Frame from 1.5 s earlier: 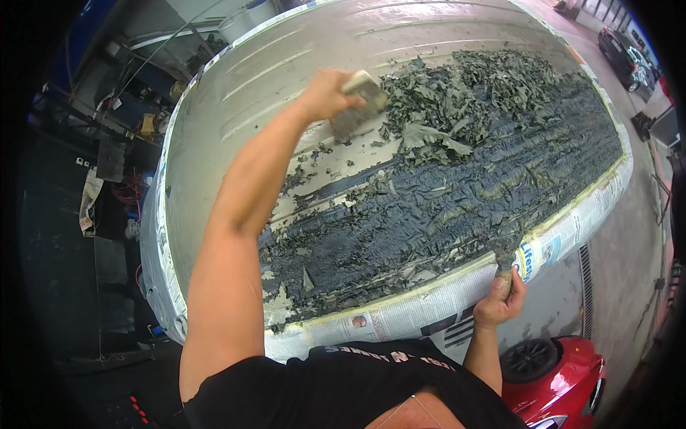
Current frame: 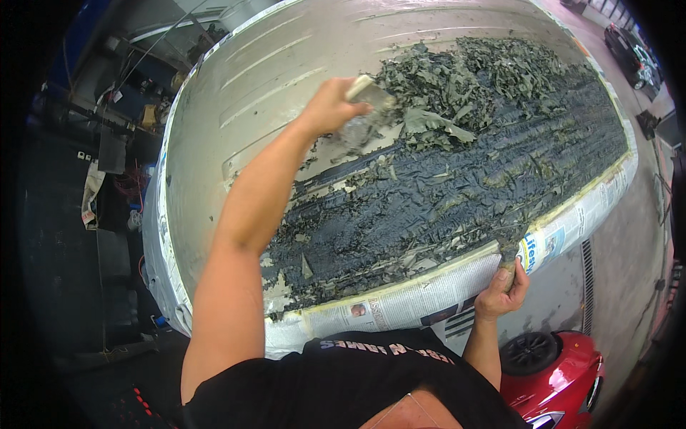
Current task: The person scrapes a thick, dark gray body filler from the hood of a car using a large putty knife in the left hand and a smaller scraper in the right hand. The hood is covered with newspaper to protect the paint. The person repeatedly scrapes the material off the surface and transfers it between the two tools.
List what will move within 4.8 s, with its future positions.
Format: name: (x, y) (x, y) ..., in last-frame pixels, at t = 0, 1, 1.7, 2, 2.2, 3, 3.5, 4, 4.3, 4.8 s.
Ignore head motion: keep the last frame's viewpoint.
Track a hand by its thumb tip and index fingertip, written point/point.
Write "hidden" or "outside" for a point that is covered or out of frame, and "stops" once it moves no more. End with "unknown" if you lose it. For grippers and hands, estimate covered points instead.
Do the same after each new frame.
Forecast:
wide putty knife with cream handle: (368, 109) (328, 120) (337, 109) (346, 113) (320, 116) (334, 113) (334, 115) (315, 107) (333, 104) (330, 106)
left hand: (366, 111)/(364, 98) (327, 110)/(317, 101) (330, 106)/(319, 98) (337, 107)/(327, 99) (318, 112)/(310, 104) (326, 105)/(317, 97) (332, 108)/(326, 97) (313, 105)/(302, 97) (329, 101)/(317, 91) (327, 106)/(317, 96)

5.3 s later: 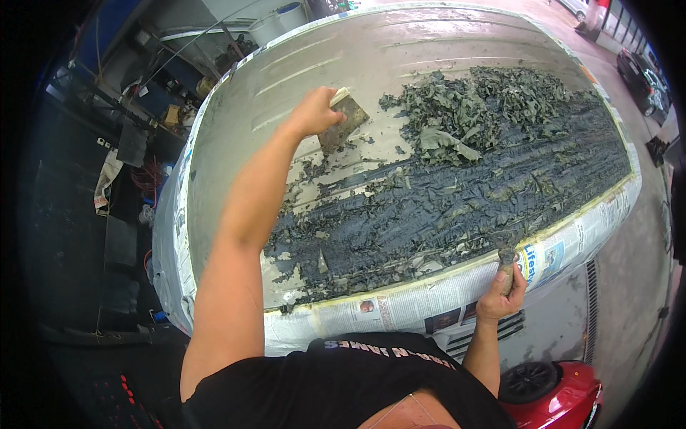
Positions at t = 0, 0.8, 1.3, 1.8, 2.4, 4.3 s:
wide putty knife with cream handle: (343, 119) (354, 129) (362, 96) (422, 110) (430, 87) (431, 106)
small scraper with wooden handle: (507, 256) (507, 255) (505, 254) (490, 122) (464, 122) (486, 133)
left hand: (344, 118)/(338, 106) (353, 130)/(348, 118) (358, 91)/(354, 76) (417, 99)/(413, 88) (419, 75)/(419, 68) (419, 85)/(419, 89)
right hand: (500, 273)/(515, 263) (502, 271)/(516, 262) (498, 265)/(512, 258) (495, 145)/(502, 129) (467, 138)/(474, 126) (488, 146)/(496, 135)

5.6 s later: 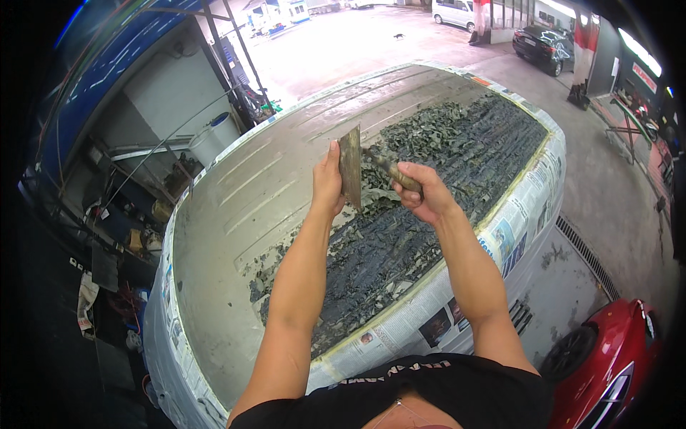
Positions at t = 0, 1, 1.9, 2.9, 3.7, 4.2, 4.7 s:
wide putty knife with cream handle: (350, 165) (218, 353) (222, 338) stops
small scraper with wooden handle: (388, 167) (350, 206) (342, 207) (336, 214) (380, 117) (338, 199) (334, 200)
left hand: (329, 141)/(349, 149) (201, 362)/(201, 356) (210, 350)/(212, 347) (211, 346)/(216, 343) stops
right hand: (403, 165)/(399, 177) (357, 210)/(357, 201) (346, 210)/(351, 203) (338, 217)/(343, 209) (380, 132)/(388, 122) (342, 201)/(346, 194) (339, 203)/(342, 195)

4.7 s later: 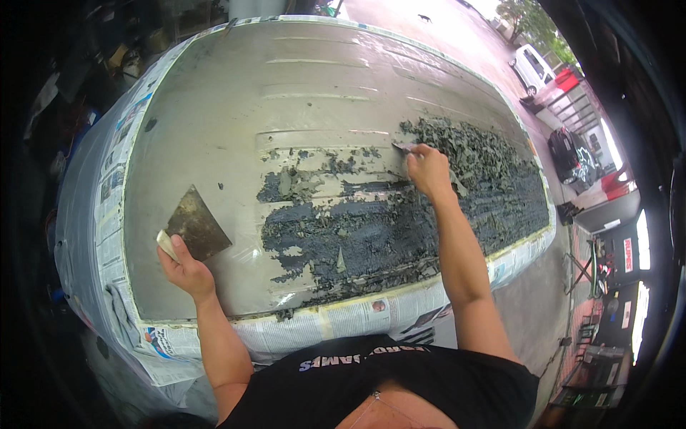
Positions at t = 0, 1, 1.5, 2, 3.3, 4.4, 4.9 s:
small scraper with wooden handle: (405, 149) (414, 137) (482, 151) (361, 129) (405, 136) (403, 147) (430, 121)
right hand: (411, 156)/(414, 151) (417, 144)/(421, 138) (477, 155)/(484, 150) (371, 133)/(373, 126) (414, 138)/(416, 133) (410, 148)/(414, 143) (437, 130)/(441, 128)

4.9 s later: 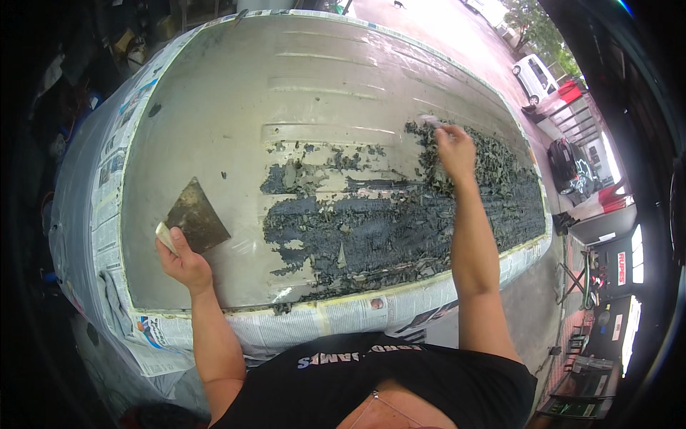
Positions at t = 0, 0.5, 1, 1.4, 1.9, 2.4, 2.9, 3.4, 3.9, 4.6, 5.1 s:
wide putty knife with cream handle: (194, 219) (196, 217) (194, 217) (199, 214) (233, 152) (263, 127) (274, 149) (265, 149) (286, 147) (304, 149) (307, 138)
small scraper with wooden handle: (434, 122) (482, 164) (527, 168) (513, 204) (485, 264) (482, 262) stops
left hand: (174, 228)/(177, 227) (173, 226)/(176, 222) (175, 224)/(177, 222) (179, 221)/(182, 221) (232, 130)/(220, 132) (275, 122)/(257, 109) (282, 146)/(260, 133) (281, 146)/(260, 137) (296, 139)/(278, 128) (316, 140)/(295, 131) (324, 135)/(301, 125)
right hand: (440, 131)/(444, 129) (486, 166)/(490, 167) (525, 177)/(528, 174) (508, 215)/(512, 209) (481, 271)/(487, 266) (476, 274)/(484, 269) stops

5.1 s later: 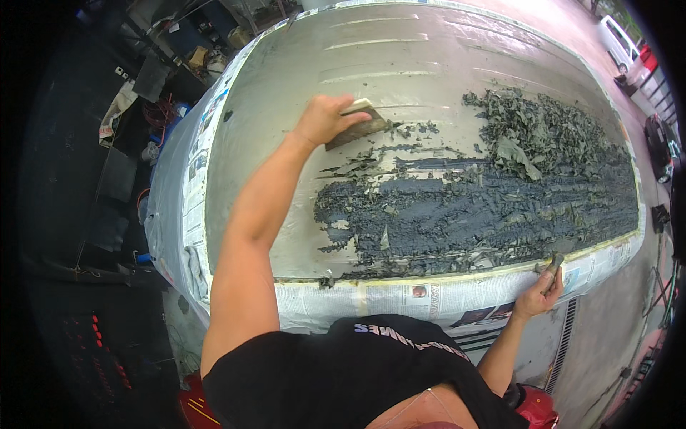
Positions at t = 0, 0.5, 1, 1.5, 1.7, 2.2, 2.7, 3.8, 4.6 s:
wide putty knife with cream handle: (356, 123) (380, 135) (393, 123) (412, 131) (406, 114) (342, 114) (382, 132) (439, 112) (433, 126)
left hand: (372, 118)/(350, 112) (392, 131)/(369, 119) (409, 122)/(386, 110) (425, 128)/(398, 114) (414, 110)/(389, 98) (350, 110)/(331, 99) (390, 125)/(369, 111) (454, 111)/(428, 95) (449, 124)/(426, 108)

